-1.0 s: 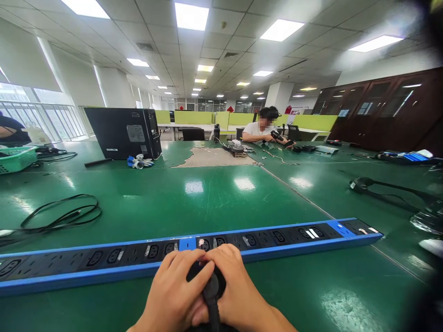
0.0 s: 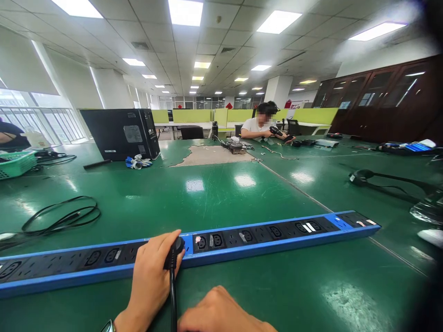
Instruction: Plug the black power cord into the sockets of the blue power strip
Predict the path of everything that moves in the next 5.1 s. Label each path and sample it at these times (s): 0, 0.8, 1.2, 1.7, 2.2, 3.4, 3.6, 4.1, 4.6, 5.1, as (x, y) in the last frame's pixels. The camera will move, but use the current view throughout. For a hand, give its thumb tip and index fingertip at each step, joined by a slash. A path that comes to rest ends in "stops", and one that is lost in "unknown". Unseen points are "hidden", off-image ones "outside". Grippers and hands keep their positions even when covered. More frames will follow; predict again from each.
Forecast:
black power cord with plug: (174, 252) (184, 252) (184, 251) (116, 247) (121, 257) (158, 276) (185, 297) (243, 236) (239, 237) (239, 238)
left hand: (179, 251)/(180, 233) (176, 258)/(189, 236) (175, 254)/(186, 237) (128, 248)/(126, 231) (125, 258)/(132, 243) (160, 277)/(158, 254) (181, 297)/(174, 266) (166, 276)/(166, 252) (164, 274)/(166, 254) (164, 273)/(167, 254)
right hand: outside outside (184, 303)/(188, 315) (199, 277)/(197, 287) (194, 284)/(195, 300) (176, 327)/(179, 281) outside/(175, 277) (237, 233)/(232, 226) (236, 235)/(228, 227) (231, 237)/(228, 227)

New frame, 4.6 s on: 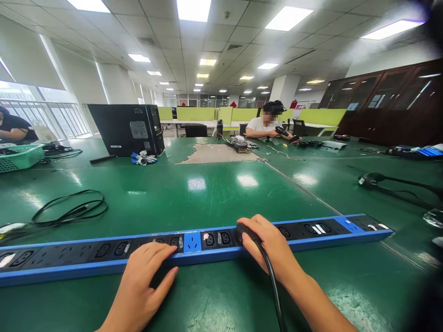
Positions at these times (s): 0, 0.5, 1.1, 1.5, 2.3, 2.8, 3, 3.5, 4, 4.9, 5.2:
black power cord with plug: (248, 235) (249, 236) (244, 239) (251, 241) (189, 249) (192, 245) (193, 247) (244, 232) (251, 233) (249, 234) (254, 232)
left hand: (174, 269)/(176, 249) (174, 268)/(176, 249) (213, 264)/(220, 247) (241, 238)/(250, 226) (187, 247)/(197, 232) (186, 251)/(189, 221) (181, 252)/(188, 223) (193, 254)/(189, 224) stops
right hand: (245, 233)/(237, 226) (240, 236)/(237, 225) (232, 256)/(234, 223) (244, 246)/(241, 216) (228, 256)/(238, 223) (199, 256)/(203, 230) (191, 244)/(189, 231) (237, 228)/(236, 222) (241, 228)/(238, 224) (240, 229)/(236, 225) (244, 226)/(240, 225)

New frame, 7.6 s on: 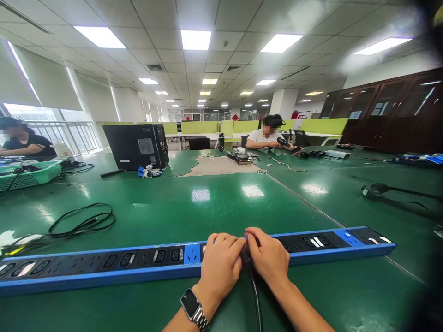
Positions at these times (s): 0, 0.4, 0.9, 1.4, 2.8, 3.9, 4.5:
black power cord with plug: (245, 253) (176, 235) (132, 257) (133, 263) (192, 256) (191, 257) (192, 253)
left hand: (238, 253)/(249, 242) (180, 233)/(178, 218) (139, 257)/(142, 243) (145, 263)/(142, 244) (192, 256)/(189, 248) (178, 266)/(189, 246) (182, 264)/(192, 242)
right hand: (250, 234)/(246, 231) (249, 236)/(244, 236) (245, 236)/(243, 239) (243, 239)/(241, 240) (242, 239)/(240, 239) (188, 266)/(186, 251) (190, 268)/(185, 256)

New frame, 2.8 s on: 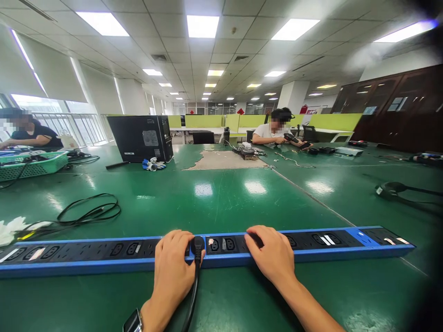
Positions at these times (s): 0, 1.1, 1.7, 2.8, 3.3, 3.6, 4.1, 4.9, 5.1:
black power cord with plug: (198, 249) (198, 250) (198, 246) (139, 249) (142, 252) (140, 253) (189, 248) (197, 249) (196, 250)
left hand: (198, 249)/(195, 241) (183, 258)/(195, 239) (188, 257)/(197, 235) (148, 247)/(147, 233) (151, 253)/(151, 239) (152, 254)/(151, 235) (190, 249)/(188, 237) (187, 260)/(191, 225) (187, 259)/(192, 225)
right hand: (249, 235)/(247, 234) (194, 258)/(192, 244) (197, 261)/(192, 248) (204, 250)/(201, 243) (205, 249)/(202, 251) (205, 249)/(202, 252) (221, 246)/(210, 241) (203, 258)/(196, 231) (203, 253)/(196, 235)

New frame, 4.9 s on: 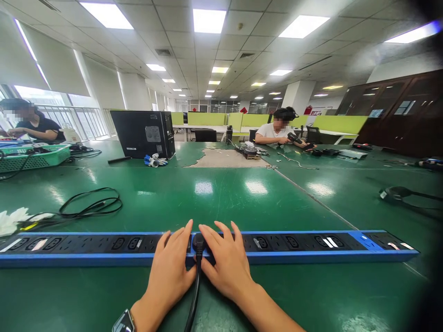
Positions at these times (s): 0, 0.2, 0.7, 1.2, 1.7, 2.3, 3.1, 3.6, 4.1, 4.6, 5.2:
black power cord with plug: (199, 246) (198, 246) (225, 237) (251, 242) (255, 239) (255, 241) (252, 246) (254, 246) (191, 245) (199, 247) (232, 229)
left hand: (188, 256)/(193, 222) (188, 255)/(194, 222) (194, 255)/(194, 223) (195, 255)/(195, 224) (195, 255)/(196, 225) (195, 257)/(195, 226) (205, 258)/(208, 234) (250, 240)/(261, 231) (199, 242)/(199, 228) (199, 248)/(205, 228) (196, 254)/(196, 219)
right hand: (204, 255)/(198, 228) (204, 250)/(198, 232) (222, 235)/(224, 221) (245, 241)/(241, 230) (252, 242)/(244, 229) (249, 242)/(243, 232) (245, 260)/(246, 227) (249, 254)/(245, 230) (245, 262)/(246, 229) (242, 259)/(245, 226) (226, 230)/(224, 219)

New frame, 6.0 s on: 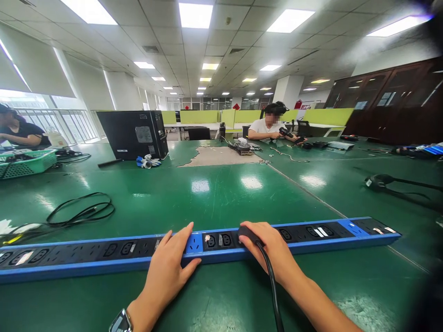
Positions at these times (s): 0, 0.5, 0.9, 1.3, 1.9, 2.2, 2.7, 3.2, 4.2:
black power cord with plug: (251, 236) (246, 243) (245, 242) (246, 230) (125, 241) (130, 254) (138, 251) (137, 252) (193, 246)
left hand: (193, 255)/(194, 225) (198, 251)/(197, 227) (230, 255)/(234, 232) (247, 228)/(251, 215) (134, 237)/(134, 223) (141, 248)/(143, 233) (146, 261)/(139, 228) (129, 260)/(141, 237) (143, 263)/(141, 234)
right hand: (242, 237)/(239, 229) (241, 242)/(237, 231) (240, 256)/(241, 223) (241, 251)/(241, 226) (237, 256)/(241, 225) (238, 255)/(241, 225) (228, 256)/(229, 230) (129, 249)/(132, 234) (189, 255)/(197, 226)

